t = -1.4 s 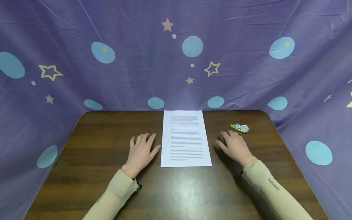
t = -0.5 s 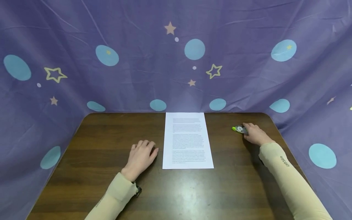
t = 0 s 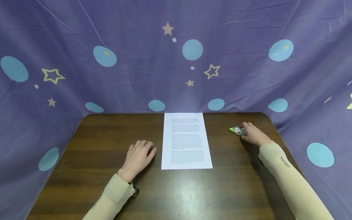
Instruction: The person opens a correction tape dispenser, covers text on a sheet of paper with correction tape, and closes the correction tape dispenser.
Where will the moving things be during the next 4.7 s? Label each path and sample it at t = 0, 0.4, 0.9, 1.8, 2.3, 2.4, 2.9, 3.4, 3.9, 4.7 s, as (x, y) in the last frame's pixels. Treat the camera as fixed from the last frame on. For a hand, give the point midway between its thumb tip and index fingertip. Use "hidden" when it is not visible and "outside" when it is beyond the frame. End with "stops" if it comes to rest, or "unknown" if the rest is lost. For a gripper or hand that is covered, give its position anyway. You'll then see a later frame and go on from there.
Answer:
green and clear correction tape dispenser: (239, 131) (234, 132) (220, 137) (200, 142) (194, 142) (193, 142) (192, 144) (192, 143) (191, 145) (197, 141)
left hand: (151, 148) (151, 148) (153, 149) (154, 150) (165, 150) (169, 148) (180, 147) (179, 148) (184, 151) (168, 140)
right hand: (237, 131) (232, 132) (220, 137) (200, 144) (195, 145) (194, 145) (193, 146) (191, 145) (191, 147) (194, 143)

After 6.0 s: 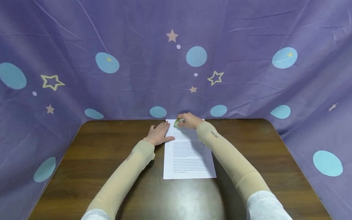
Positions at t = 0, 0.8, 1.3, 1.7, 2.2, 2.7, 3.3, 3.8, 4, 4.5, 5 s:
green and clear correction tape dispenser: (179, 122) (178, 122) (178, 122) (179, 122) (181, 122) (184, 122) (188, 121) (192, 121) (194, 121) (198, 121) (201, 121)
right hand: (173, 124) (173, 124) (174, 124) (175, 124) (178, 124) (180, 124) (185, 124) (189, 124) (191, 123) (196, 123) (198, 123)

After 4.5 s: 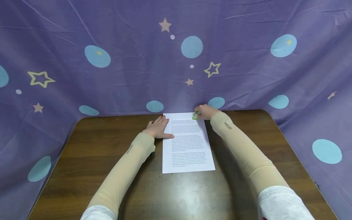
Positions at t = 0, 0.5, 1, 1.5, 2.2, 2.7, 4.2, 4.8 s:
green and clear correction tape dispenser: (196, 115) (199, 115) (202, 116) (199, 116) (186, 117) stops
right hand: (193, 117) (196, 117) (198, 118) (195, 117) (181, 118) stops

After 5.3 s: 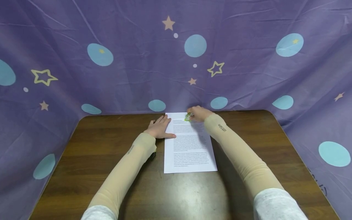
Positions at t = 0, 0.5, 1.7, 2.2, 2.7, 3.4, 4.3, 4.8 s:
green and clear correction tape dispenser: (188, 116) (191, 116) (202, 116) (205, 116) (205, 116) (192, 117) (185, 117) (180, 118)
right hand: (186, 119) (188, 119) (198, 117) (201, 117) (201, 117) (188, 119) (180, 120) (176, 120)

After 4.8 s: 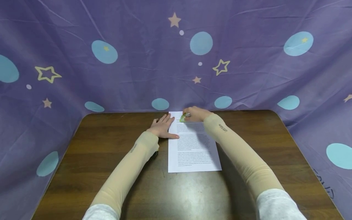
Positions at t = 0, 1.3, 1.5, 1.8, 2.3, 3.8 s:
green and clear correction tape dispenser: (184, 117) (184, 118) (187, 118) (190, 118) (198, 118) (195, 120)
right hand: (179, 119) (181, 120) (184, 120) (188, 120) (195, 120) (190, 122)

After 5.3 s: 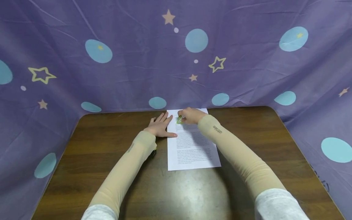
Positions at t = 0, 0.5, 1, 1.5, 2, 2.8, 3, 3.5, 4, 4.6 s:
green and clear correction tape dispenser: (180, 120) (184, 119) (178, 119) (179, 119) (186, 118) (190, 114) (193, 114) (198, 115) (200, 116) (205, 117)
right hand: (176, 121) (180, 121) (173, 120) (176, 121) (183, 121) (187, 115) (189, 115) (194, 116) (196, 118) (201, 120)

